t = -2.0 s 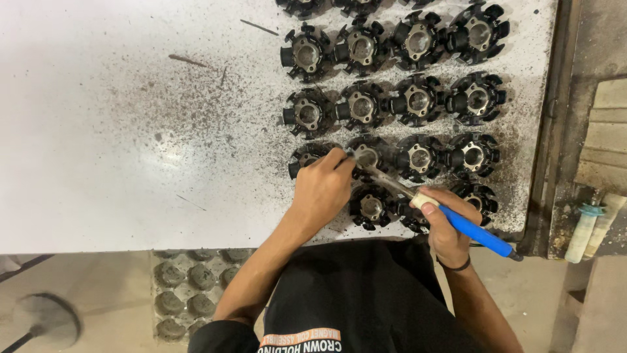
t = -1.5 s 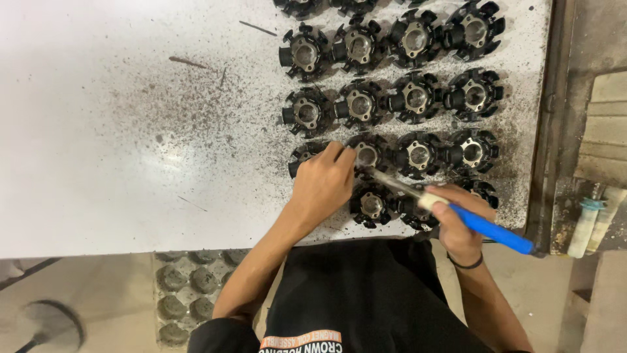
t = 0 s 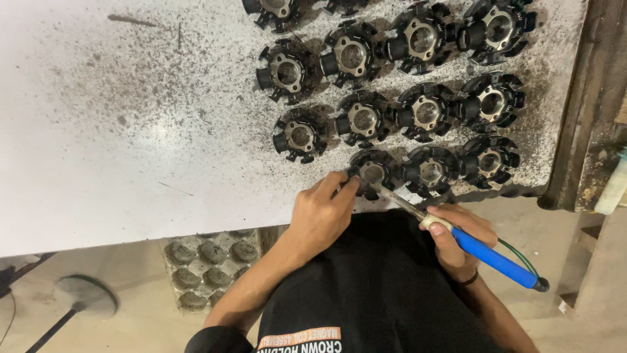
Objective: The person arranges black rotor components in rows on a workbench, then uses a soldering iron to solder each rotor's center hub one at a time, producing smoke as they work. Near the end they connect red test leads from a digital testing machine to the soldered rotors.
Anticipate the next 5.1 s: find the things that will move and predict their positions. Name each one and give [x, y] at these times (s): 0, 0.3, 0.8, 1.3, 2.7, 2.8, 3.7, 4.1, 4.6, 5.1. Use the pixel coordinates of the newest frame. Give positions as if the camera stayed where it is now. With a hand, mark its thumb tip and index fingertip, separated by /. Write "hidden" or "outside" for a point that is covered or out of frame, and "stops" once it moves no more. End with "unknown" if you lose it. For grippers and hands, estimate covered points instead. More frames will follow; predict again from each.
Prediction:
blue-handled soldering iron: [451, 231] [454, 230] [451, 232] [522, 221] [509, 236] [511, 235] [514, 235] [565, 219] [513, 179] [521, 167]
left hand: [349, 194]/[356, 179] [350, 195]/[358, 178] [349, 192]/[354, 180] [378, 202]/[396, 189] [405, 193]/[416, 178] [404, 192]/[414, 177] [399, 194]/[413, 181] [412, 185]/[432, 174] [396, 135]/[408, 119] [401, 136]/[414, 119]
right hand: [435, 223]/[432, 206] [440, 223]/[437, 207] [437, 226]/[434, 208] [518, 218]/[506, 205] [492, 225]/[484, 217] [495, 227]/[486, 218] [498, 229]/[489, 218] [545, 207]/[536, 194] [491, 168]/[491, 153] [494, 157]/[491, 145]

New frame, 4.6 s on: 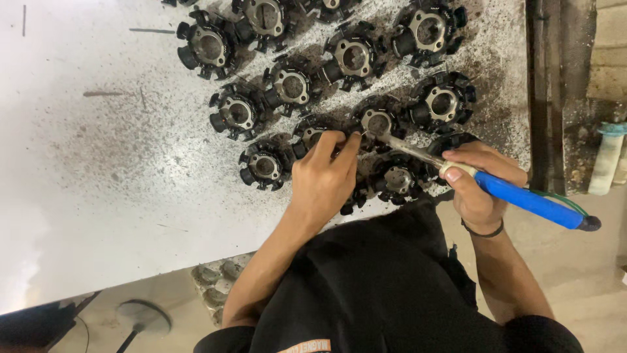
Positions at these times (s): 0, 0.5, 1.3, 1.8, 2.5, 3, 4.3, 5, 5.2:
blue-handled soldering iron: [475, 177] [479, 166] [482, 167] [479, 169] [455, 102] [458, 98] [467, 86] [462, 88] [497, 83]
left hand: [351, 152]/[357, 136] [353, 153]/[362, 136] [356, 143]/[358, 135] [358, 139]/[358, 132] [317, 82]/[328, 56] [334, 82]/[336, 68] [333, 74]/[333, 72] [335, 73]/[334, 63] [310, 80]/[315, 71]
right hand: [451, 170]/[451, 154] [450, 159]/[447, 146] [459, 160]/[456, 145] [455, 164]/[451, 148] [432, 94]/[433, 78] [436, 90]/[434, 76] [441, 78]/[437, 66] [439, 83]/[435, 69] [480, 71]/[475, 55]

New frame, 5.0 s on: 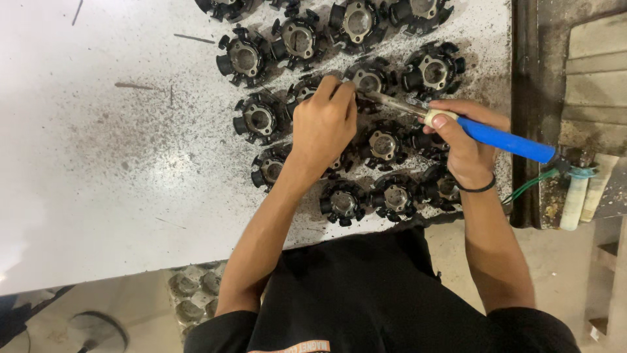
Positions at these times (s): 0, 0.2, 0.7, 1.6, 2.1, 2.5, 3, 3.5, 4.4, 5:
blue-handled soldering iron: [458, 124] [488, 121] [438, 63] [440, 59] [442, 55] [440, 58] [440, 57] outside outside outside
thin solder wire: hidden [282, 240] [254, 207] [269, 203] [275, 204] [275, 205] [275, 206] [264, 237] [264, 154] [269, 145]
left hand: [351, 97]/[350, 88] [332, 99]/[337, 91] outside [333, 30]/[336, 22] [332, 30]/[336, 23] [333, 30]/[333, 30] [333, 29]/[334, 25] outside outside outside
right hand: [438, 116]/[436, 105] [475, 109]/[470, 96] [424, 49]/[421, 34] [425, 49]/[417, 36] [426, 46]/[419, 36] [426, 47]/[420, 34] [427, 48]/[420, 36] outside outside outside

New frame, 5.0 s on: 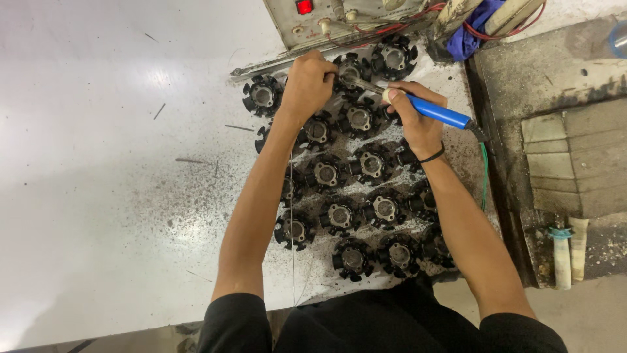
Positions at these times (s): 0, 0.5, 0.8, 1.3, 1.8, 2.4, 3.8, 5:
blue-handled soldering iron: [407, 101] [410, 99] [410, 100] [451, 100] [458, 101] [456, 100] [457, 101] [466, 156]
thin solder wire: [292, 211] [294, 211] [295, 214] [303, 216] [310, 206] [308, 207] [317, 209] [313, 236]
left hand: [332, 72]/[339, 68] [334, 74]/[338, 71] [334, 73]/[337, 72] [330, 18]/[337, 16] [380, 60]/[387, 50] [381, 57]/[387, 53] [382, 58]/[385, 56] [383, 113]/[388, 109]
right hand: [393, 89]/[387, 82] [396, 87]/[392, 78] [397, 86]/[391, 79] [441, 81]/[434, 73] [453, 77]/[446, 72] [451, 75]/[441, 74] [451, 75]/[444, 71] [457, 137]/[451, 131]

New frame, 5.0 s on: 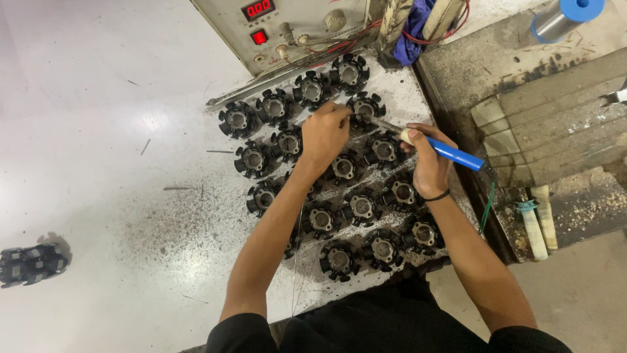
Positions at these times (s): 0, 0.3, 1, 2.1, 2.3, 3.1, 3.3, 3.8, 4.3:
blue-handled soldering iron: [424, 143] [425, 142] [423, 142] [451, 148] [444, 188] stops
thin solder wire: [299, 240] [300, 245] [298, 246] [303, 244] [296, 282] [303, 276] [300, 280] [298, 286] [300, 286]
left hand: [346, 117]/[350, 112] [346, 115]/[351, 111] [349, 111]/[354, 108] [349, 118]/[349, 116] [366, 159]/[364, 150] [366, 159]/[370, 156] [363, 157]/[370, 153] [367, 155]/[367, 157] [367, 154]/[368, 154]
right hand: [412, 127]/[408, 123] [412, 127]/[408, 123] [410, 128]/[405, 124] [446, 137]/[441, 127] [436, 176]/[434, 167] [433, 182]/[429, 174] stops

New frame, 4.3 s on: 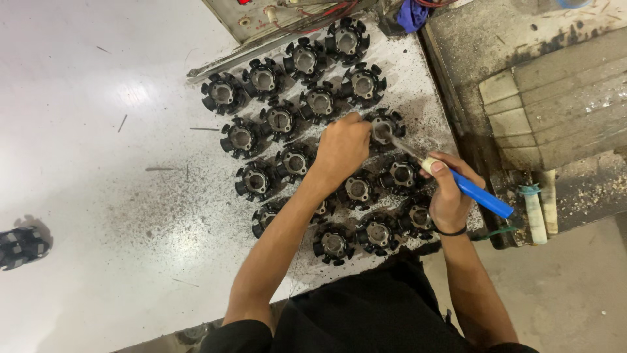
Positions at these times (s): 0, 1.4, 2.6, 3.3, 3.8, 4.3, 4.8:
blue-handled soldering iron: [444, 173] [463, 228] [469, 225] [516, 243] [495, 279] [503, 259] [505, 265]
left hand: [365, 132]/[365, 133] [383, 185]/[386, 180] [383, 184]/[387, 180] [378, 193]/[377, 188] [404, 237]/[406, 228] stops
right hand: [438, 163]/[433, 153] [456, 219]/[452, 208] [463, 216]/[458, 205] [514, 238]/[506, 222] [481, 271]/[477, 261] [490, 252]/[480, 247] [493, 259]/[483, 252]

